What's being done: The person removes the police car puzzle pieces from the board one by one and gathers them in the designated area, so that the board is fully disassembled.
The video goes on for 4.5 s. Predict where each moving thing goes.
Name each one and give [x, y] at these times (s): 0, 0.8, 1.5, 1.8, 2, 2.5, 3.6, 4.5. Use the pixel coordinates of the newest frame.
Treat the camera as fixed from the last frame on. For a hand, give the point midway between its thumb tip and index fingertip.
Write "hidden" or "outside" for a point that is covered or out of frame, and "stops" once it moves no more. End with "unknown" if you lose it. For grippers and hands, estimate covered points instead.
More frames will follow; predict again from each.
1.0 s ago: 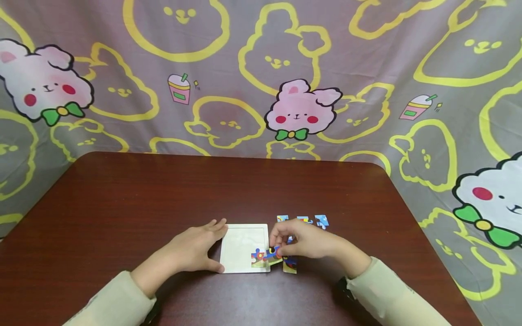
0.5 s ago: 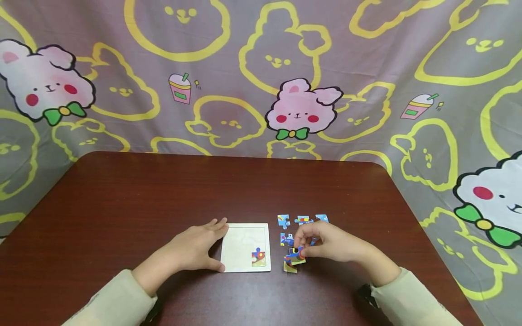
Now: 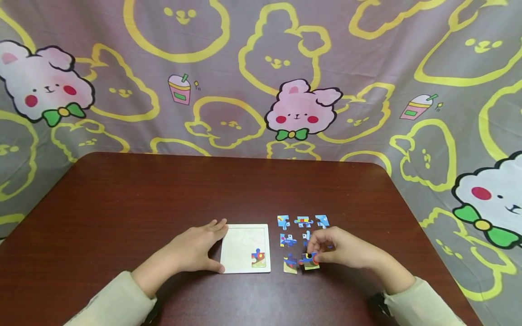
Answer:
right hand: [311, 259] [315, 262] [307, 254] [287, 250] [272, 250] [254, 257] [255, 259] [256, 254]

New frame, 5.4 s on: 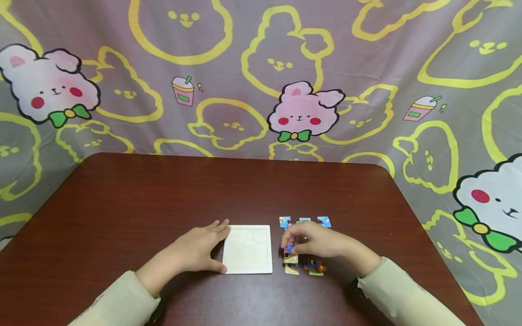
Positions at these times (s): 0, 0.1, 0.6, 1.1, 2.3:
blue and yellow puzzle corner piece: [290, 254] [294, 254] [310, 256] [324, 256] [343, 262]
right hand: [287, 252] [290, 253] [306, 253] [320, 253] [338, 259]

